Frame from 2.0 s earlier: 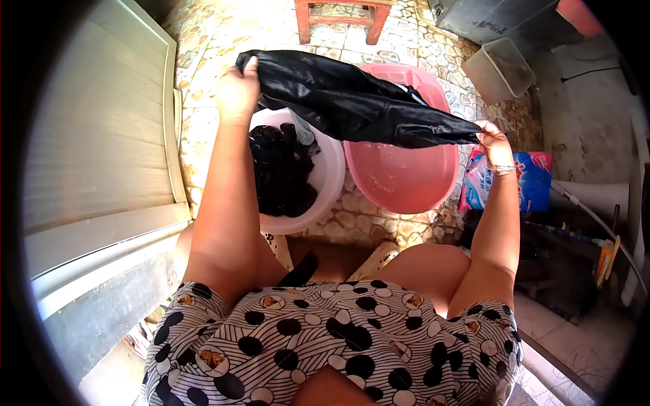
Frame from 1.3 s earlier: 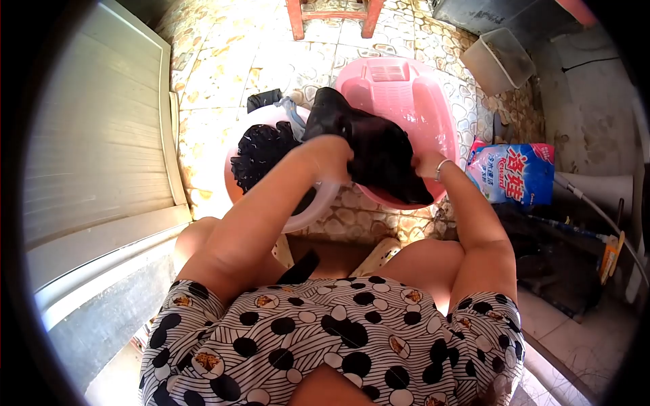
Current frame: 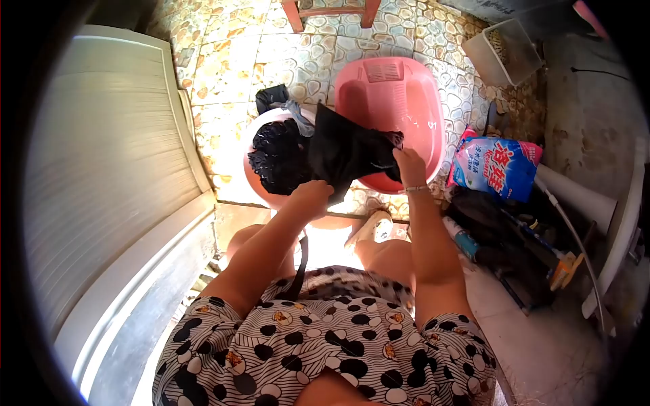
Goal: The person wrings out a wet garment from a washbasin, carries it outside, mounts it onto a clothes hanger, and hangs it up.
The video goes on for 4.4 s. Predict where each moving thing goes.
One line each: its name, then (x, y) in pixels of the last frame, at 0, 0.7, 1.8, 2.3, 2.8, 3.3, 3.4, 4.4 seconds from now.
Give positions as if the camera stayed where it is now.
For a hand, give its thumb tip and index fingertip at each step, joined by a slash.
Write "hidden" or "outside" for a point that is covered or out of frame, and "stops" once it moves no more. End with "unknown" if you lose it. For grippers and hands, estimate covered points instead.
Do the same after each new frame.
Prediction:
black garment: (345, 152) (416, 385) (177, 359) (228, 349) (350, 333) (429, 404) (429, 402) outside
left hand: (318, 203)/(327, 198) (452, 373)/(533, 335) (106, 335)/(93, 300) (136, 331)/(118, 288) (323, 374)/(372, 342) outside outside outside
right hand: (395, 151)/(397, 155) (493, 390)/(497, 372) (403, 368)/(402, 365) (413, 359)/(413, 352) (344, 382)/(342, 379) (297, 399)/(298, 398) (305, 398)/(301, 395) outside

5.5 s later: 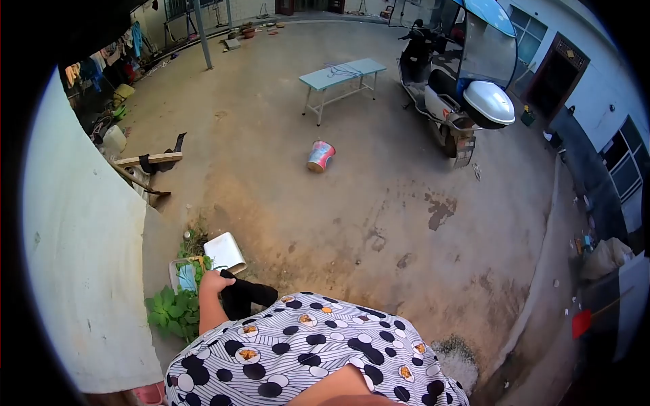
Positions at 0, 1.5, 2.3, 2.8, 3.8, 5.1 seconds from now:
black garment: (244, 295) (291, 151) (318, 99) (319, 103) (313, 79) (317, 86)
left hand: (231, 282)/(220, 280) (271, 138)/(266, 146) (301, 86)/(297, 92) (303, 91)/(298, 97) (301, 73)/(301, 75) (306, 80)/(309, 76)
right hand: (407, 344)/(408, 342) (402, 190)/(403, 191) (412, 131)/(412, 132) (398, 115)/(399, 117) (357, 86)/(358, 88) (354, 82)/(354, 83)

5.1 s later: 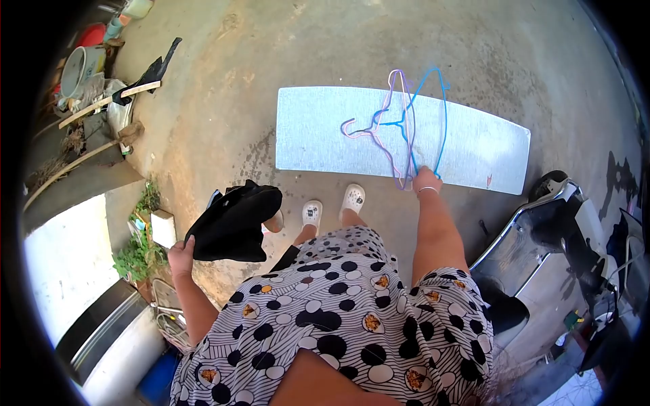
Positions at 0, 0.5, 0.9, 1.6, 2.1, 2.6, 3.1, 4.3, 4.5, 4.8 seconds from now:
black garment: (234, 223) (230, 228) (228, 225) (224, 230) (223, 228) (225, 232) (212, 238) (132, 277) (138, 277) (141, 280)
blue clothes hanger: (425, 124) (418, 132) (418, 132) (418, 132) (418, 132) (412, 132) (408, 127) (164, 208) (179, 215) (188, 219)
purple clothes hanger: (394, 128) (386, 133) (381, 134) (372, 127) (329, 131) (324, 134) stops
pale pink clothes hanger: (391, 129) (383, 134) (378, 132) (366, 125) (324, 133) stops
left hand: (190, 237)/(182, 256) (191, 240)/(187, 257) (189, 240)/(186, 255) (190, 241)/(183, 258) (188, 239)/(183, 255) (189, 236)/(185, 253) (181, 236)/(181, 243) (101, 264)/(98, 261) (105, 263)/(103, 260) (109, 266)/(107, 264)
right hand: (418, 177)/(422, 174) (396, 171)/(403, 180) (386, 172)/(388, 181) (368, 168)/(366, 169) (341, 171)/(346, 168) (399, 188)/(405, 183) (382, 181)/(386, 184) (202, 332)/(209, 326) (219, 341)/(224, 335) (224, 334)/(229, 330)

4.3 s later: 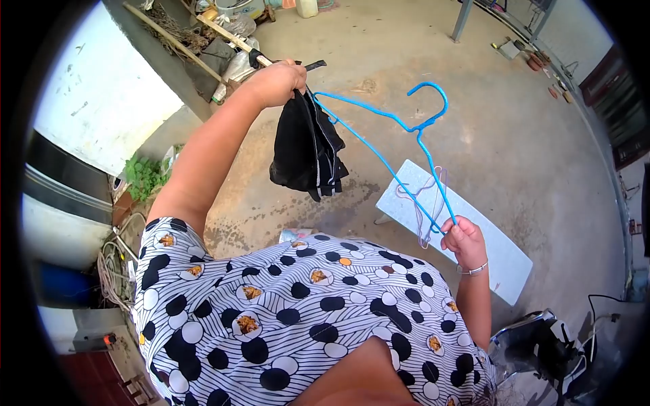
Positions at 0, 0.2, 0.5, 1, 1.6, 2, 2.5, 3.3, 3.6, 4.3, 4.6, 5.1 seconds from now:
black garment: (305, 147) (310, 154) (326, 159) (342, 147) (364, 170) (363, 177) (386, 200) (453, 129) (428, 137) (393, 145) (410, 145) (409, 152)
blue clothes hanger: (396, 144) (401, 159) (400, 168) (397, 150) (398, 177) (391, 175) (407, 179) (461, 144) (458, 155) (449, 153) (464, 145) (432, 100)
left hand: (289, 96)/(299, 91) (296, 102)/(305, 97) (312, 108)/(321, 105) (350, 110)/(360, 108) (352, 112)/(362, 111) (380, 152)/(389, 152) (388, 174)/(394, 176) (452, 122)/(471, 109) (448, 124)/(459, 100) (430, 119)/(408, 96) (446, 114)/(419, 91) (411, 92)/(384, 80)
right hand: (455, 225)/(446, 231) (461, 241)/(451, 246) (453, 244)/(444, 250) (414, 218)/(405, 223) (426, 236)/(418, 246) (398, 213)/(390, 221) (407, 187)/(405, 192) (466, 175)/(464, 172) (466, 186)/(462, 186) (493, 213)/(491, 210) (419, 191)/(424, 181) (466, 197)/(465, 187)

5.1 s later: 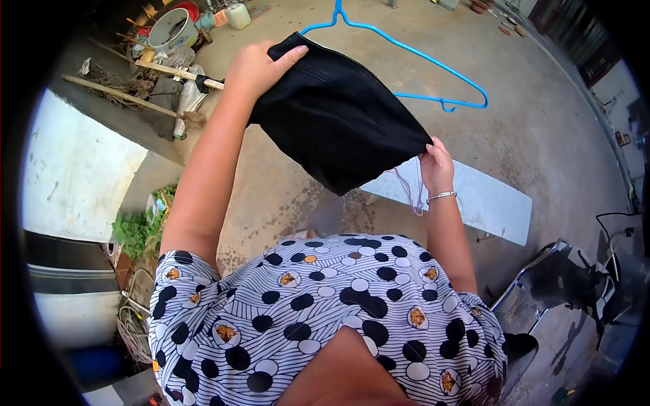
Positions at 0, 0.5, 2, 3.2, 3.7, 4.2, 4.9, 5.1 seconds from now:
black garment: (337, 117) (346, 123) (337, 173) (334, 190) (339, 167) (329, 165) (367, 156) (386, 164)
blue clothes hanger: (355, 56) (334, 67) (315, 122) (313, 157) (322, 136) (326, 125) (378, 91) (400, 98)
left hand: (307, 52)/(282, 53) (295, 79)/(277, 83) (295, 107)/(286, 126) (320, 135)/(304, 141) (338, 120)/(315, 127) (347, 103)/(312, 106) (404, 70)/(371, 70) (425, 76)/(395, 76)
right hand: (428, 145)/(423, 134) (456, 126)/(457, 125) (407, 154)/(409, 149) (356, 164)/(356, 156) (382, 143)/(385, 128) (379, 177)/(388, 179) (411, 173)/(416, 178) (428, 184)/(430, 188)

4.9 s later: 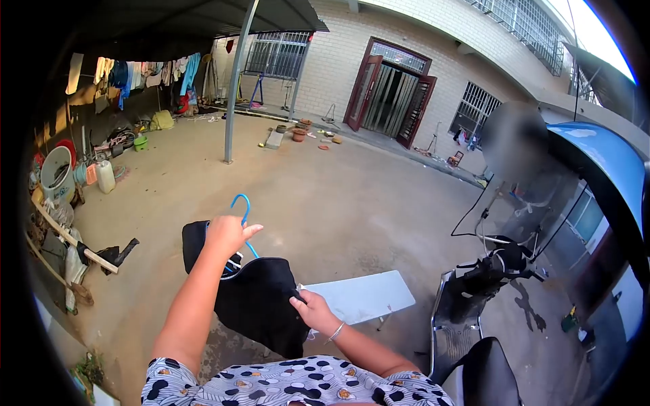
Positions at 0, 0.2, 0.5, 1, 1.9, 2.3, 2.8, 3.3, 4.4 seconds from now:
black garment: (256, 299) (271, 299) (300, 304) (430, 185) (550, 83) (548, 84) (541, 75) (547, 53) (531, 49)
blue clothes hanger: (247, 250) (263, 250) (291, 239) (453, 99) (574, 43) (572, 47) (566, 44) (569, 27) (565, 35)
left hand: (260, 229)/(238, 236) (275, 228)/(255, 235) (278, 238)/(272, 226) (209, 274)/(206, 274) (254, 290)/(251, 294) (268, 291)/(265, 295) (276, 271)/(274, 275) (276, 269)/(275, 273) (289, 270)/(287, 273)
right hand: (291, 299)/(296, 301) (306, 300)/(309, 302) (343, 294)/(340, 293) (517, 166)/(504, 165) (586, 58)/(588, 68) (582, 63)/(583, 68) (576, 59)/(577, 63) (579, 46)/(579, 48) (575, 67)/(575, 69)

